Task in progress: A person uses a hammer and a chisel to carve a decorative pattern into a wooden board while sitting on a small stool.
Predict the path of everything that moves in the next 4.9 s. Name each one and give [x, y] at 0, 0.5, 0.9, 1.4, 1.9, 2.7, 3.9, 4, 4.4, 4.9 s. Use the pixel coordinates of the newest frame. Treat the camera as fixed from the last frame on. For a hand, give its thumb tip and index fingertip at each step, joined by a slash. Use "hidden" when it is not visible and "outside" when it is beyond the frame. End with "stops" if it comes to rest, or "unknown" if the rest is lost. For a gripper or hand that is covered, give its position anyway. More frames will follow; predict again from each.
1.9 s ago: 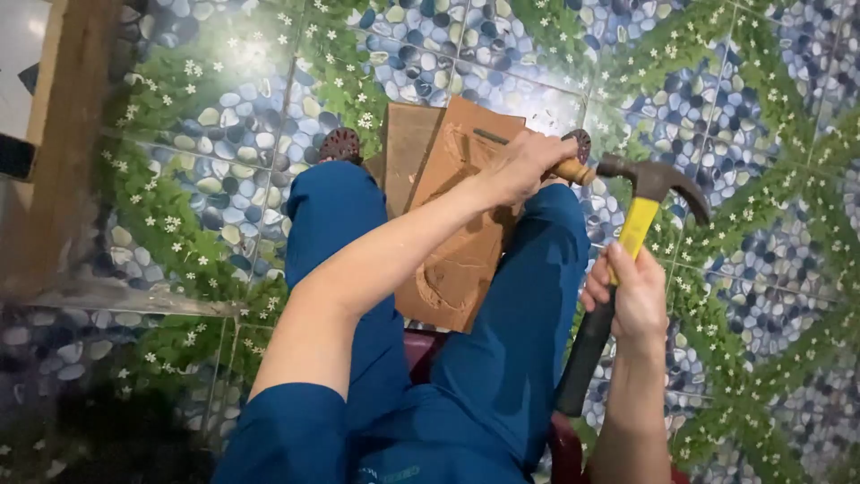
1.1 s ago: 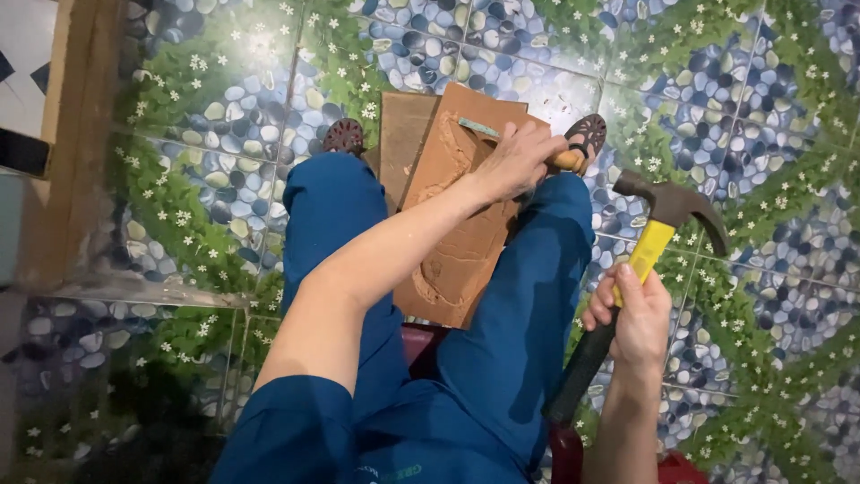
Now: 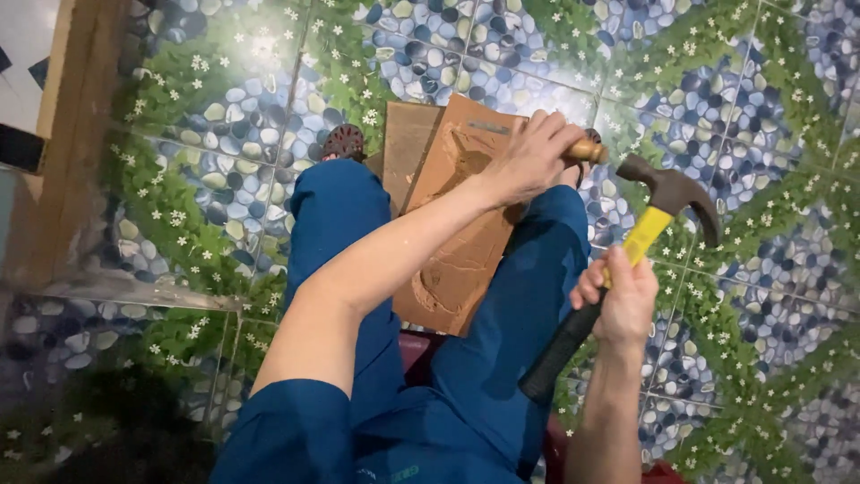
claw hammer with yellow and black handle: [629, 251] [606, 254] [550, 249] [551, 248] [550, 247] [634, 45] [650, 94] [647, 94] [637, 93] [632, 92]
chisel with wooden handle: [537, 140] [505, 53] [486, 55] [478, 50] [482, 50] [495, 45] [484, 47] [486, 48] [492, 49] [495, 45]
left hand: [564, 155]/[580, 140] [541, 55]/[536, 17] [510, 30]/[502, 26] [501, 24]/[498, 28] [514, 17]/[500, 32] [517, 33]/[514, 11] [507, 26]/[506, 2] [512, 28]/[509, 2] [520, 35]/[518, 13] [522, 37]/[519, 15]
right hand: [619, 247]/[607, 253] [594, 251]/[585, 260] [546, 241]/[536, 246] [547, 240]/[537, 245] [545, 238]/[536, 247] [605, 19]/[604, 24] [633, 68]/[634, 81] [628, 68]/[631, 84] [617, 66]/[621, 85] [613, 67]/[615, 84]

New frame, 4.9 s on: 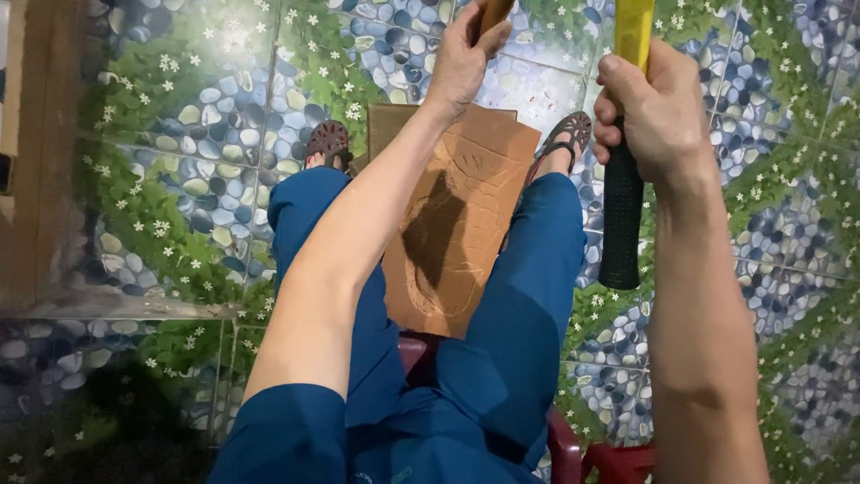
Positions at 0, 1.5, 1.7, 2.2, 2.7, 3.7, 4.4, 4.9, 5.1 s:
claw hammer with yellow and black handle: [629, 87] [612, 77] [610, 68] [595, 58] [605, 72] [617, 68] [609, 63] [615, 111] [617, 122]
right hand: [608, 60]/[611, 79] [591, 40]/[591, 51] [589, 23]/[584, 42] [565, 27]/[563, 30] [583, 40]/[582, 48] [597, 31]/[590, 41] [586, 10]/[584, 30] [593, 92]/[600, 106] [595, 103]/[603, 117]

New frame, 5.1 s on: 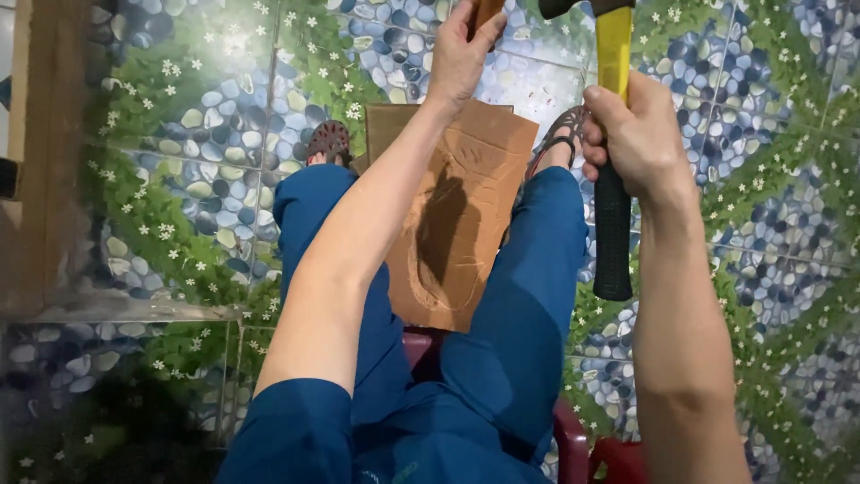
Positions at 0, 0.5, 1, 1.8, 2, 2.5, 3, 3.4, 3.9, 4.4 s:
claw hammer with yellow and black handle: [613, 108] [610, 105] [619, 89] [632, 58] [646, 52] [616, 59] [575, 203] [553, 219] [554, 216] [518, 230]
chisel with wooden handle: [477, 34] [480, 36] [488, 38] [489, 49] [489, 42] [492, 43] [394, 42] [381, 177] [398, 228] [403, 196]
left hand: [501, 17]/outside [507, 22]/outside [512, 31]/outside [521, 37]/[516, 24] [514, 36]/[505, 10] [519, 36]/[517, 28] [433, 26]/[416, 19] [399, 181]/[390, 173] [414, 232]/[397, 197] [411, 199]/[390, 167]
right hand: [591, 89]/[599, 103] [587, 87]/[593, 103] [599, 61]/[600, 79] outside/[627, 4] [613, 15]/[611, 9] [585, 31]/[586, 29] [554, 195]/[564, 209] [536, 208]/[539, 215] [533, 209]/[539, 208] [498, 219]/[502, 215]

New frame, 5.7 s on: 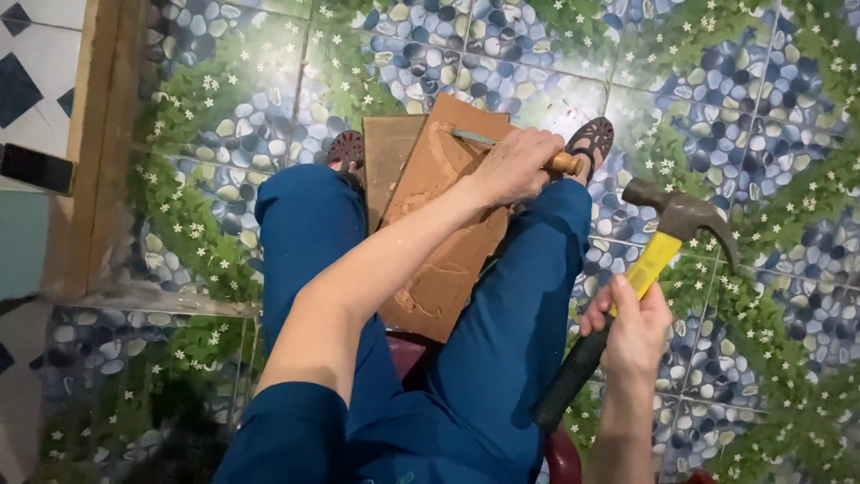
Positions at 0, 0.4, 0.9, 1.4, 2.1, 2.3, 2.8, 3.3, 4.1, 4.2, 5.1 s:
claw hammer with yellow and black handle: [634, 284] [632, 288] [624, 252] [604, 237] [600, 227] [601, 226] [611, 235] [612, 236] [585, 225] [604, 224] [584, 224]
chisel with wooden handle: [519, 152] [519, 140] [518, 141] [518, 136] [511, 135] [506, 133] [510, 137] [501, 131] [490, 121] [503, 123] [497, 132]
left hand: [542, 171]/[561, 150] [548, 160]/[563, 140] [551, 160]/[561, 142] [545, 153]/[556, 138] [537, 156]/[546, 139] [537, 152]/[542, 137] [536, 156]/[540, 144] [528, 151]/[534, 142] [522, 138]/[526, 126] [535, 141]/[539, 127] [528, 152]/[533, 143]
right hand: [622, 274]/[617, 282] [622, 276]/[614, 284] [621, 237]/[610, 245] [594, 225]/[591, 238] [586, 214]/[588, 225] [590, 211]/[588, 222] [600, 223]/[599, 235] [602, 224]/[598, 236] [574, 208]/[580, 221] [594, 208]/[594, 222] [574, 211]/[576, 221]

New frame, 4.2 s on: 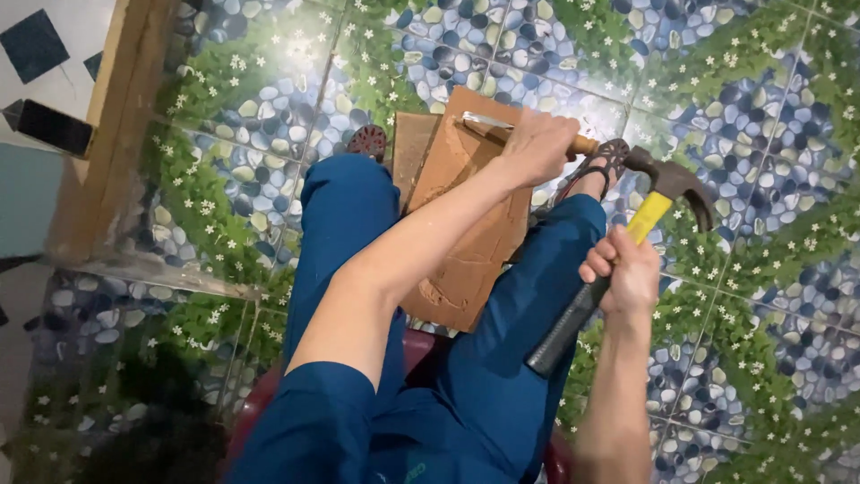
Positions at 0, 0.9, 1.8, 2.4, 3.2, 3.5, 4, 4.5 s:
claw hammer with yellow and black handle: [625, 242] [605, 240] [618, 252] [610, 242] [605, 231] [601, 225] [590, 228] [592, 227]
chisel with wooden handle: [531, 133] [524, 141] [534, 146] [526, 141] [516, 128] [513, 128] [510, 130] [502, 126]
left hand: [560, 154]/[566, 141] [552, 164]/[559, 156] [559, 169]/[569, 160] [553, 164]/[558, 158] [544, 151]/[549, 143] [541, 149]/[545, 142] [537, 151]/[540, 146] [531, 147]/[538, 144]
right hand: [616, 225]/[615, 239] [596, 226]/[598, 236] [610, 240]/[606, 251] [602, 225]/[600, 239] [592, 217]/[594, 232] [587, 214]/[589, 226] [577, 218]/[579, 226] [582, 212]/[581, 221]

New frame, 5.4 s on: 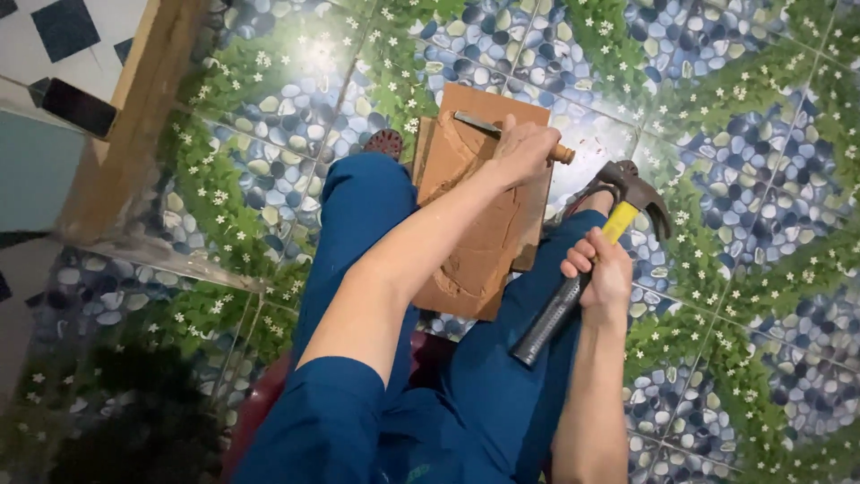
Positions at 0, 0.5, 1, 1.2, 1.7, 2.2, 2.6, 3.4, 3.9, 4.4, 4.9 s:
claw hammer with yellow and black handle: [601, 245] [603, 254] [605, 269] [597, 274] [649, 285] [657, 287] [640, 261] [663, 260] [661, 244] [672, 215] [664, 225]
chisel with wooden handle: [515, 137] [439, 89] [458, 122] [471, 125] [557, 180] [558, 166] [557, 160] [561, 154] [564, 152] [560, 141] [559, 133]
carved wooden board: [476, 203] [472, 202] [478, 219] [482, 224] stops
left hand: [544, 153]/[553, 146] [469, 85]/[457, 88] [459, 132]/[453, 129] [476, 131]/[476, 139] [578, 210]/[598, 193] [589, 194]/[606, 175] [592, 186]/[603, 165] [590, 173]/[610, 155] [589, 172]/[606, 153] [590, 157]/[595, 138] [567, 137]/[596, 131]
right hand: [593, 228]/[590, 239] [593, 238]/[594, 249] [593, 253]/[598, 268] [587, 259]/[587, 271] [647, 272]/[634, 280] [653, 275]/[640, 282] [634, 250]/[627, 261] [656, 244]/[648, 252] [653, 230]/[646, 240] [661, 205]/[654, 217] [652, 212]/[651, 226]

